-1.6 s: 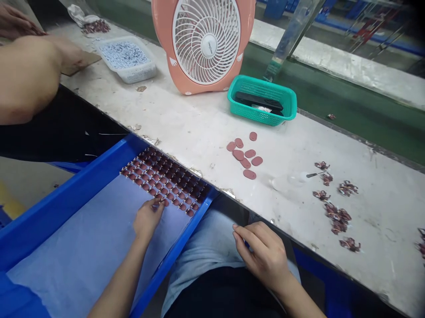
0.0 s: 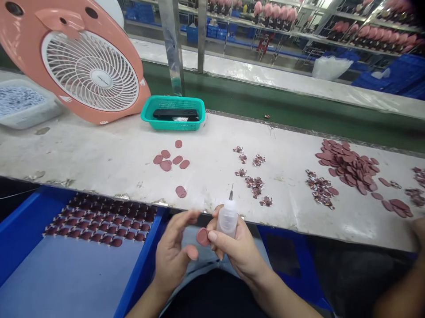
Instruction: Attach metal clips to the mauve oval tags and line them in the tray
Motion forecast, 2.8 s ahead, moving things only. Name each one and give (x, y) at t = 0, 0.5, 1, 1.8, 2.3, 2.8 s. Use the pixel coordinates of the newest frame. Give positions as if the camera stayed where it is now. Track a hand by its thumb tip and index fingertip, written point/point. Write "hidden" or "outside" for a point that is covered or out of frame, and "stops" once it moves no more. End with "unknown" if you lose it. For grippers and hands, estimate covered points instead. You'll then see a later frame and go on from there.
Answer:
clear glue bottle: (227, 220) (242, 233) (267, 276) (259, 273) (257, 270) (265, 269)
mauve oval tag: (203, 237) (192, 239) (197, 245) (198, 245) (196, 247) (196, 248)
left hand: (196, 251)/(195, 219) (185, 244)/(196, 225) (191, 248)/(202, 231) stops
right hand: (206, 233)/(212, 217) (242, 241)/(241, 221) (272, 314)/(254, 248) (258, 284)/(250, 252) (260, 287)/(250, 246) (265, 289)/(258, 243)

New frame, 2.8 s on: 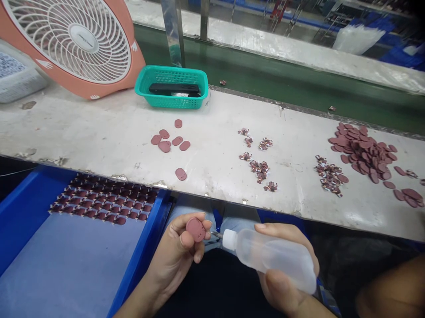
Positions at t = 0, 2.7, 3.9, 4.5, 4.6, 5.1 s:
clear glue bottle: (272, 258) (202, 157) stops
mauve oval tag: (195, 231) (178, 212) (203, 234) (201, 237) (201, 239) (200, 243)
metal clip: hidden (264, 205) (210, 234) (206, 244) (207, 249) (208, 257)
left hand: (191, 234)/(202, 217) (185, 209)/(184, 199) (199, 226)/(211, 239) (199, 231)/(208, 244) (200, 236)/(208, 243) (200, 244)/(209, 239)
right hand: (270, 276)/(263, 228) (271, 211)/(263, 201) (214, 240)/(206, 237) (214, 249)/(204, 248) (215, 254)/(204, 251) (215, 256)/(204, 256)

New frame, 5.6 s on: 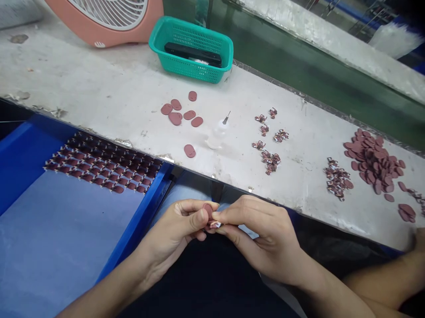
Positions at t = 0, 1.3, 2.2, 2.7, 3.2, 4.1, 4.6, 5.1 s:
clear glue bottle: (218, 133) (218, 133) (218, 133) (218, 133) (218, 133) (231, 188) (244, 202) (279, 244)
mauve oval tag: (208, 214) (203, 208) (136, 187) (115, 193) (113, 190) (122, 190) stops
mauve oval tag: (189, 151) (189, 151) (189, 151) (189, 151) (189, 151) (204, 194) (192, 193) (199, 204)
metal clip: (214, 225) (210, 208) (129, 193) (123, 196) (121, 194) hidden hidden hidden
left hand: (212, 211)/(216, 213) (199, 197)/(206, 210) (132, 191)/(134, 194) (123, 196)/(121, 198) (122, 191)/(119, 195) (207, 195)/(207, 186) (193, 189)/(197, 181) (194, 202)/(204, 189)
right hand: (222, 226)/(213, 224) (215, 215)/(208, 204) (153, 211)/(150, 207) (193, 196)/(189, 194) (202, 189)/(195, 186) (208, 193)/(217, 183) (241, 208)/(243, 188) (284, 277)/(263, 212)

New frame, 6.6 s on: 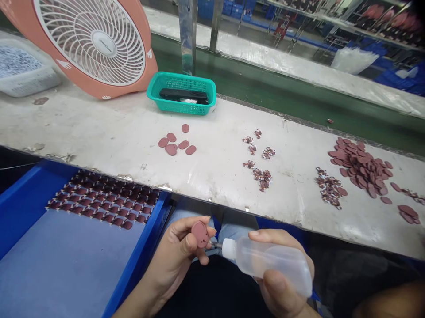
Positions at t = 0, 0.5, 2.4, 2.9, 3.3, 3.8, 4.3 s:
clear glue bottle: (270, 263) (272, 260) (199, 163) stops
mauve oval tag: (200, 234) (200, 234) hidden hidden hidden (210, 238) (209, 236)
metal clip: hidden hidden hidden (261, 175) (278, 176) (224, 233) (217, 237)
right hand: (267, 276)/(253, 236) (267, 272)/(257, 232) (247, 113)/(249, 111) (264, 166)/(267, 173) (284, 172)/(269, 169) (226, 244)/(221, 232) (222, 243)/(212, 237)

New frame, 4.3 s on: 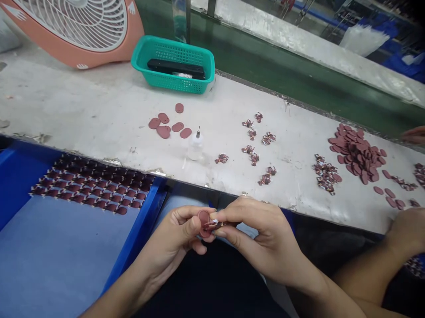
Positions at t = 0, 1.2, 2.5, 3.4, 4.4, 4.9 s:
mauve oval tag: (204, 222) (197, 223) (201, 222) (163, 201) (130, 215) hidden
metal clip: (213, 223) (203, 228) (208, 225) (152, 209) hidden hidden
left hand: (203, 216)/(214, 216) (200, 216)/(207, 220) (202, 213)/(212, 216) (159, 210)/(157, 211) (125, 214)/(126, 216) (148, 149)/(147, 133)
right hand: (218, 230)/(208, 224) (210, 230)/(201, 229) (214, 233)/(206, 217) (164, 221)/(161, 214) (189, 209)/(181, 206) (188, 158)/(203, 134)

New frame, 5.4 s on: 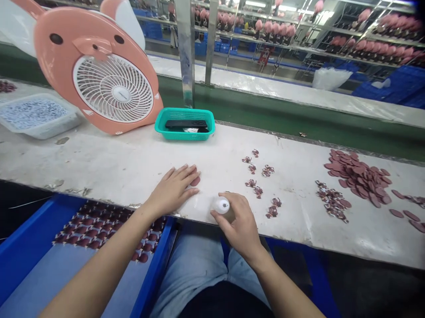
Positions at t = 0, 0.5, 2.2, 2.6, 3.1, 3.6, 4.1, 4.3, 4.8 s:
clear glue bottle: (220, 208) (249, 226) (296, 299) (295, 299) (301, 298) (293, 293) (291, 286) (288, 283) (216, 193)
mauve oval tag: hidden hidden (215, 259) (218, 262) (217, 262) (217, 262) (217, 263) (216, 262) (183, 250)
small bunch of mauve oval tags: (193, 180) (181, 188) stops
left hand: (199, 189)/(201, 172) (187, 228)/(199, 220) (212, 260)/(217, 243) (216, 264)/(220, 246) (214, 265)/(218, 246) (216, 263)/(219, 247) (215, 264)/(218, 247) (215, 260)/(217, 246) (185, 238)/(185, 235)
right hand: (214, 210)/(218, 196) (241, 232)/(240, 218) outside/(273, 266) outside/(275, 266) outside/(277, 267) (291, 306)/(274, 265) (287, 299)/(274, 260) (286, 294)/(273, 260) (208, 202)/(215, 184)

